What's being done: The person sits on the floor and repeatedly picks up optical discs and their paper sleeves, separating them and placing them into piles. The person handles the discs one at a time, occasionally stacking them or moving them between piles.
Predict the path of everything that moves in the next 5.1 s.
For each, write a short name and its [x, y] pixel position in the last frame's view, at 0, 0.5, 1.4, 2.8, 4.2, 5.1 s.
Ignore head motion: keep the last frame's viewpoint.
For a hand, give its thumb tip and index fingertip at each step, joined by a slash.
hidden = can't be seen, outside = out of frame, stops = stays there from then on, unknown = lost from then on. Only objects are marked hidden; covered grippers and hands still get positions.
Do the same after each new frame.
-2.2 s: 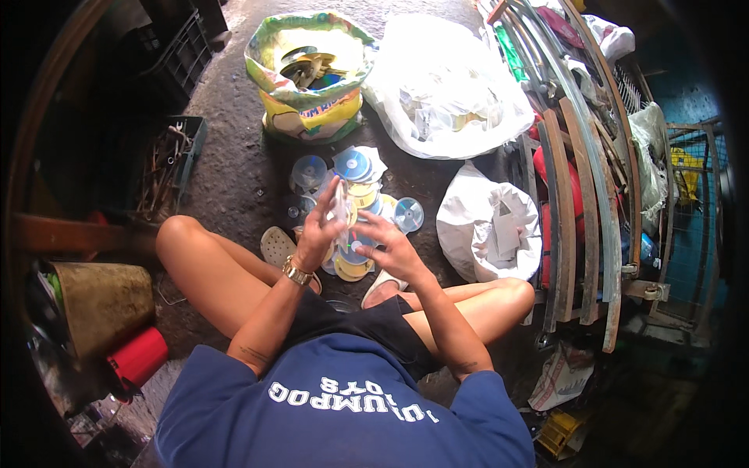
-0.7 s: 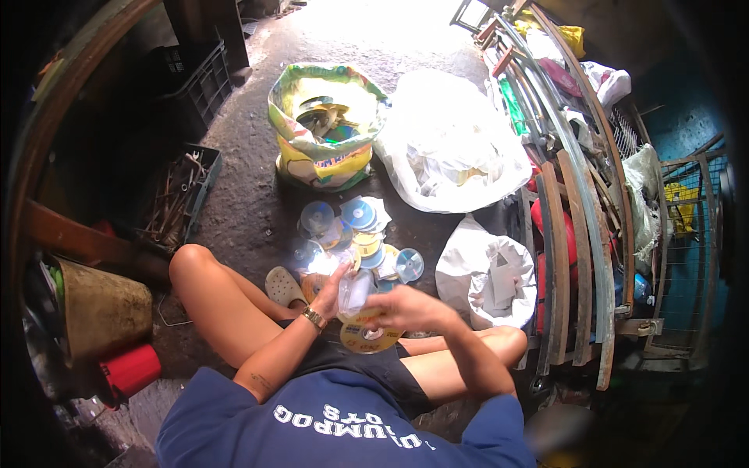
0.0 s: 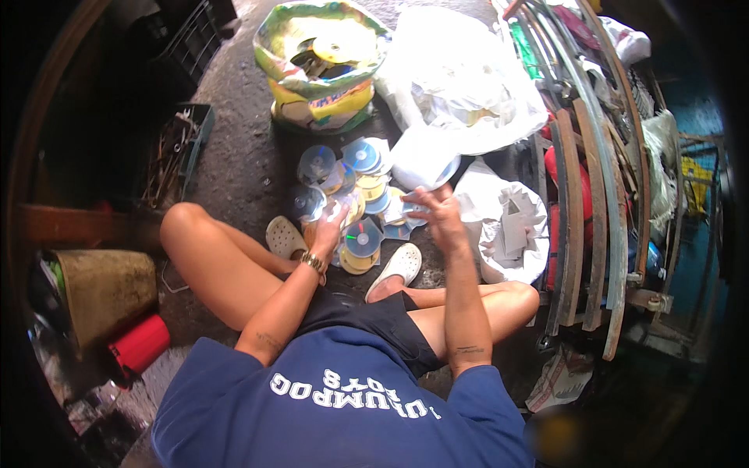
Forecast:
gold optical disc: hidden [320, 238] [343, 21] hidden hidden hidden
clear plastic disc case: [305, 204] [307, 202] [311, 198] [376, 234] hidden hidden
clear plastic disc case: hidden hidden hidden [322, 212] [324, 214] [363, 219]
gold optical disc: hidden hidden hidden [322, 212] [324, 214] [368, 226]
left hand: [345, 206]/[335, 202] [318, 221]/[306, 184] [326, 212]/[306, 189] [370, 225]/[371, 216] [335, 230]/[313, 196] [344, 212]/[331, 201]
right hand: [418, 196]/[415, 185] [411, 279]/[412, 270] [401, 199]/[396, 187] [383, 253]/[382, 246] [447, 246]/[446, 235] [378, 237]/[381, 230]

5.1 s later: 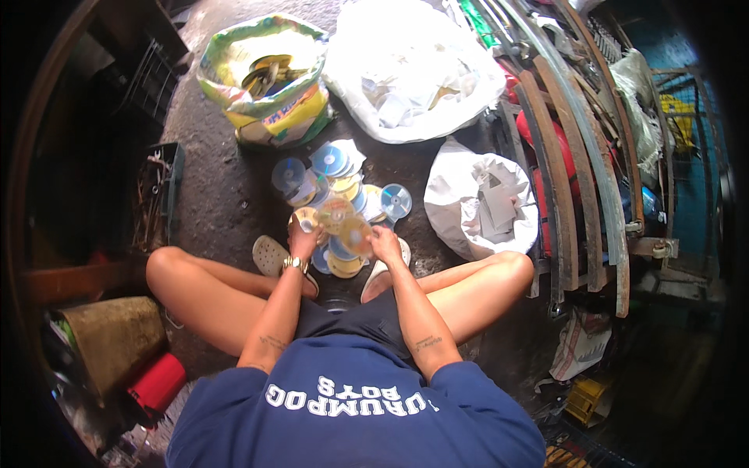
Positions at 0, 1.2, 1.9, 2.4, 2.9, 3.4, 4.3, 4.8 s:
clear plastic disc case: [342, 222] [332, 229] [373, 191] hidden hidden hidden hidden hidden
gold optical disc: [349, 228] [343, 276] hidden hidden hidden hidden hidden hidden
clear plastic disc case: hidden [304, 224] [304, 224] [312, 231] [328, 221] [328, 240] [354, 247] hidden
gold optical disc: hidden [304, 224] [304, 224] [312, 231] [330, 223] hidden hidden hidden
left hand: [322, 220]/[309, 211] [328, 206]/[342, 212] [329, 207]/[327, 212] [316, 224]/[299, 210] [306, 202]/[330, 198] [312, 217]/[337, 213] [323, 220]/[352, 222] [325, 202]/[321, 203]
right hand: [361, 237]/[362, 229] [356, 271]/[351, 263] [374, 214]/[379, 200] [407, 261]/[408, 248] [338, 254]/[331, 219] [369, 233]/[373, 201] [357, 237]/[365, 220] [392, 234]/[386, 228]

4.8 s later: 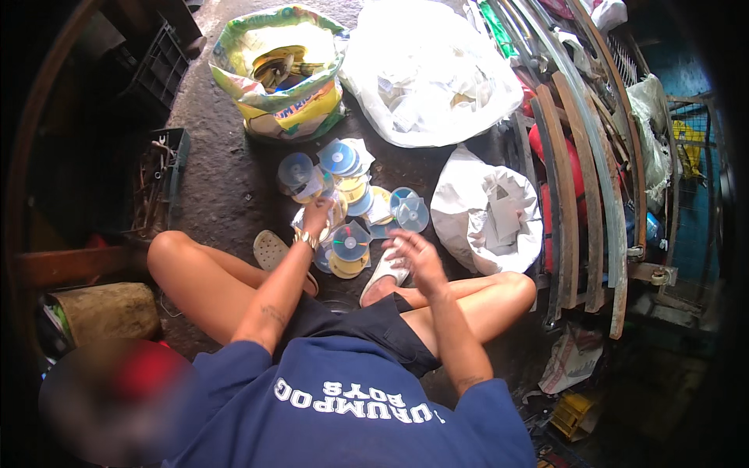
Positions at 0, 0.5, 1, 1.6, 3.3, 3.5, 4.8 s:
clear plastic disc case: [296, 170] [296, 171] [318, 213] [330, 213] [391, 179] hidden hidden
gold optical disc: hidden [296, 170] [318, 212] [330, 215] [298, 56] [298, 56] hidden
left hand: [331, 200]/[326, 200] [312, 179]/[294, 163] [314, 223]/[309, 197] [328, 212]/[326, 198] [322, 215]/[334, 225] [325, 209]/[316, 210] [311, 212]/[303, 192]
right hand: [399, 241]/[392, 233] [385, 283]/[388, 272] [357, 247]/[356, 234] [353, 217]/[359, 205] [420, 199]/[412, 182] [439, 204]/[435, 191] [611, 391]/[632, 405]

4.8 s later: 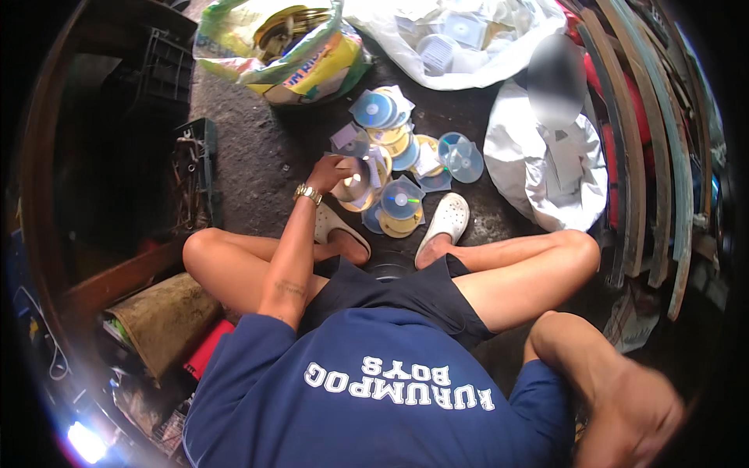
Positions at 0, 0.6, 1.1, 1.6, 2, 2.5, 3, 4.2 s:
clear plastic disc case: [465, 161] [462, 157] [371, 215] [393, 209] [387, 204] [445, 91] hidden hidden
gold optical disc: hidden [462, 158] [373, 208] [414, 269] [294, 40] [309, 31] stops
clear plastic disc case: hidden [334, 173] [334, 173] [334, 173] [334, 173] [334, 173] [339, 167] [373, 203]
gold optical disc: hidden [334, 173] [334, 173] [334, 173] [334, 173] [334, 173] [339, 167] [395, 196]
left hand: [352, 173]/[341, 153] [344, 214]/[346, 208] [359, 174]/[374, 153] [375, 174]/[404, 186] [364, 171]/[387, 176] [388, 177]/[363, 165] [358, 169]/[329, 146] [369, 178]/[378, 175]

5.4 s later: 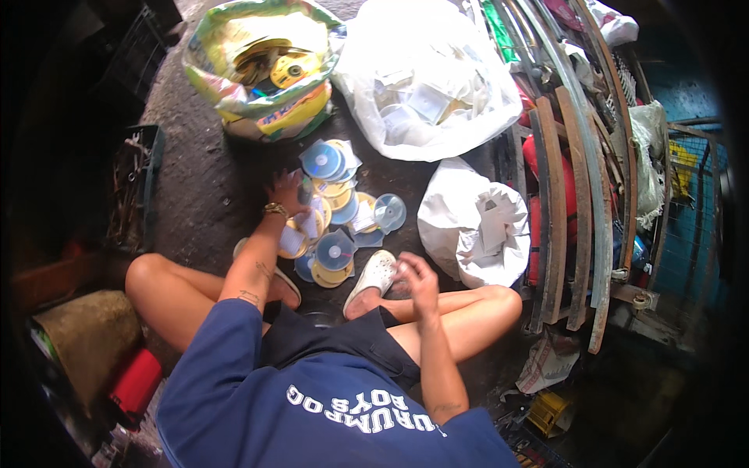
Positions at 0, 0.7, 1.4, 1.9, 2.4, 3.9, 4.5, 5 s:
clear plastic disc case: [293, 191] [333, 241] [314, 237] [346, 219] hidden hidden hidden hidden
gold optical disc: [293, 191] [319, 232] [316, 202] [259, 61] hidden hidden hidden hidden
clear plastic disc case: [290, 240] [290, 240] [290, 240] [290, 240] [287, 234] [344, 237] hidden hidden
gold optical disc: hidden hidden hidden [283, 242] [288, 234] [295, 55] stops
clear plastic disc case: hidden hidden hidden hidden hidden [289, 248] [298, 228] [327, 241]
gold optical disc: hidden hidden hidden hidden hidden [289, 248] [298, 228] [327, 241]
left hand: [308, 209]/[297, 173] [304, 231]/[321, 215] [312, 220]/[321, 217] [333, 232]/[321, 205] [311, 251]/[284, 215] [354, 251]/[334, 210] [312, 253]/[292, 220] [326, 230]/[322, 210]
right hand: [402, 263]/[401, 253] [343, 246]/[344, 222] [354, 224]/[335, 207] [369, 204]/[363, 203] [410, 246]/[403, 239] [350, 222]/[355, 215] [390, 241]/[388, 233] [326, 255]/[330, 223]

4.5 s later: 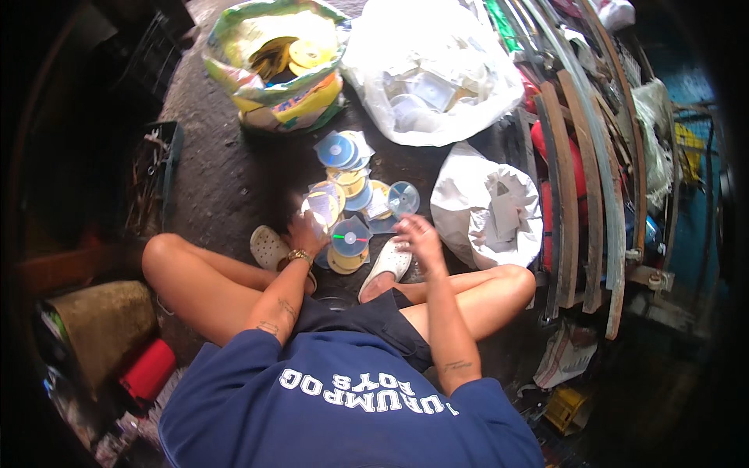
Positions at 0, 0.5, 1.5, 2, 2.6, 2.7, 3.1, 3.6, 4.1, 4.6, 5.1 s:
clear plastic disc case: [314, 218] [342, 225] [401, 128] hidden hidden hidden hidden hidden hidden hidden hidden
gold optical disc: [314, 218] [342, 225] [421, 169] [413, 166] [354, 136] [320, 69] hidden hidden hidden hidden hidden
clear plastic disc case: [336, 150] [336, 150] [336, 150] [336, 150] [335, 168] [335, 170] [324, 199] [325, 231] [359, 234] [324, 231] [335, 230]
gold optical disc: hidden hidden hidden [338, 148] [335, 166] [335, 169] [324, 199] [325, 229] [361, 234] [373, 214] [268, 50]
left hand: [328, 241]/[308, 210] [340, 213]/[337, 196] [326, 198]/[303, 177] [309, 225]/[305, 221] [362, 178]/[358, 150] [353, 190]/[351, 167] [310, 205]/[308, 202] [321, 234]/[322, 192] [338, 244]/[340, 207] [318, 219]/[304, 208] [318, 213]/[308, 206]
right hand: [403, 223]/[401, 217] [341, 237]/[344, 207] [428, 147]/[420, 140] [398, 173]/[421, 157] [401, 146]/[386, 139] [423, 125]/[407, 109] [365, 223]/[369, 211] [318, 270]/[322, 210] [365, 243]/[379, 205] [380, 208]/[383, 208] [345, 220]/[349, 203]

